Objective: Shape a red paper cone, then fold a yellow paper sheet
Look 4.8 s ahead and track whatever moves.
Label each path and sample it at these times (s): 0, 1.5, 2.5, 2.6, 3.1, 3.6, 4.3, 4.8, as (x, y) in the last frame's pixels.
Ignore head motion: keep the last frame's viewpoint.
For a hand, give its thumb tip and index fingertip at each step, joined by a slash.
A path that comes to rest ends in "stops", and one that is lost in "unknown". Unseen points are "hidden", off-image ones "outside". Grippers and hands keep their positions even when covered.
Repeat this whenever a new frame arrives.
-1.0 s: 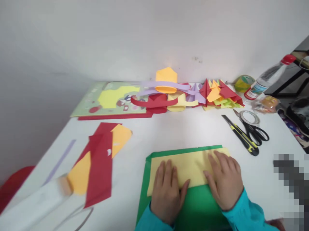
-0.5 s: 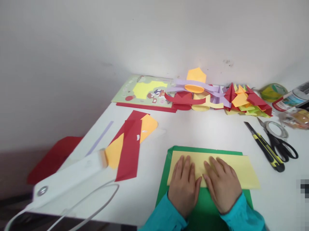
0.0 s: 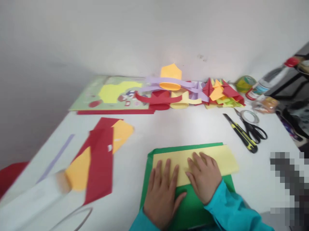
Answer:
left hand: (184, 188)/(179, 166) (164, 172)/(159, 160) (162, 173)/(163, 162) (163, 173)/(163, 163) (170, 174)/(166, 164) (174, 174)/(171, 162) (182, 173)/(177, 155) (181, 172)/(190, 158)

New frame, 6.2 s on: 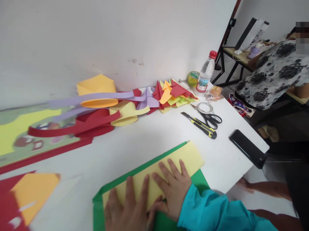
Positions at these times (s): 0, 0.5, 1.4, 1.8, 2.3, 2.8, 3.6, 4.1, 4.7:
folded pale yellow paper sheet: (161, 173) (161, 174) (159, 177) (161, 179) (160, 180) (161, 179) (160, 175) (148, 146) (145, 139)
left hand: (152, 197)/(146, 178) (153, 195)/(145, 177) (153, 195)/(146, 177) (157, 195)/(147, 176) (168, 187)/(145, 171) (168, 188)/(144, 172) (152, 197)/(140, 179) (161, 165)/(151, 149) (167, 160)/(157, 145)
right hand: (152, 207)/(152, 174) (168, 190)/(169, 161) (178, 176)/(183, 152) (163, 204)/(163, 169) (163, 208)/(163, 170) (164, 212)/(163, 169) (165, 189)/(164, 164) (156, 152)/(153, 137) (160, 152)/(158, 144)

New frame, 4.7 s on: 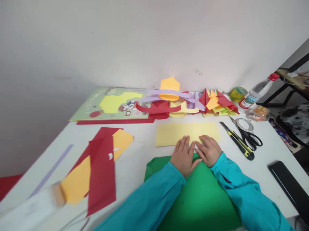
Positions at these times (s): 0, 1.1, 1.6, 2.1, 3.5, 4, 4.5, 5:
left hand: (201, 159)/(194, 142) (188, 156)/(171, 145) (181, 155)/(162, 147) (190, 160)/(187, 143) (189, 158)/(187, 144) (196, 156)/(193, 142) (194, 154)/(188, 141) (176, 149)/(163, 142)
right hand: (197, 149)/(195, 142) (198, 147)/(196, 144) (199, 146)/(196, 144) (193, 148)/(193, 143) (221, 141)/(219, 141) (197, 149)/(197, 140) (206, 144)/(205, 141) (214, 140)/(214, 142)

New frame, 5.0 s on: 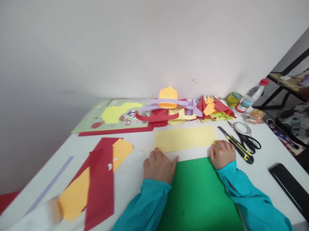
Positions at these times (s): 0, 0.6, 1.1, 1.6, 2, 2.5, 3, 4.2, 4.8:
left hand: (175, 156)/(162, 150) (170, 155)/(154, 155) (194, 165)/(187, 150) (178, 157)/(165, 154) (175, 156)/(161, 155) (188, 158)/(185, 146) (187, 158)/(184, 147) (167, 153)/(157, 153) (164, 153)/(158, 151)
right hand: (212, 146)/(213, 147) (218, 145)/(217, 146) (191, 155)/(189, 149) (209, 147)/(209, 147) (215, 145)/(214, 146) (191, 152)/(189, 144) (193, 152)/(190, 146) (218, 146)/(216, 145) (218, 146)/(217, 144)

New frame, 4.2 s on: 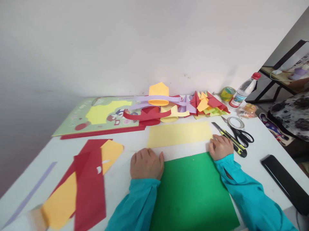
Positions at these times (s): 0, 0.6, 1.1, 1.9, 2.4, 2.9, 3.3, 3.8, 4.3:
folded pale yellow paper sheet: (180, 134) (181, 134) (181, 134) (182, 133) (183, 135) (189, 138) (190, 136) (188, 140) (179, 147)
left hand: (160, 152)/(150, 153) (158, 152)/(151, 151) (158, 150)/(151, 148) (180, 142)/(181, 142) (184, 145)/(186, 144) (180, 147)/(182, 148) (160, 142)/(162, 143) (176, 149)/(179, 149) (181, 154)/(186, 153)
right hand: (212, 142)/(211, 141) (213, 141)/(211, 140) (213, 141)/(211, 139) (187, 141)/(185, 139) (186, 143)/(185, 143) (193, 145)/(190, 145) (202, 142)/(198, 141) (198, 144)/(194, 143) (190, 152)/(186, 151)

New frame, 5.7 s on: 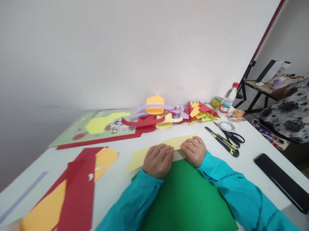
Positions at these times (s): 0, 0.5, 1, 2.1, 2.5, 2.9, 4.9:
folded pale yellow paper sheet: (168, 146) (174, 142) (175, 136) (171, 144) (168, 138) (168, 138) (181, 134)
left hand: (173, 151)/(176, 151) (169, 150)/(173, 149) (152, 144)/(155, 144) (181, 149)/(187, 151) (173, 146)/(175, 150) (181, 150)/(182, 159) (172, 147)/(169, 147)
right hand: (182, 149)/(178, 148) (188, 144)/(184, 144) (198, 136)/(193, 135) (189, 146)/(185, 143) (177, 155)/(181, 164) (181, 145)/(180, 160) (182, 144)/(184, 151)

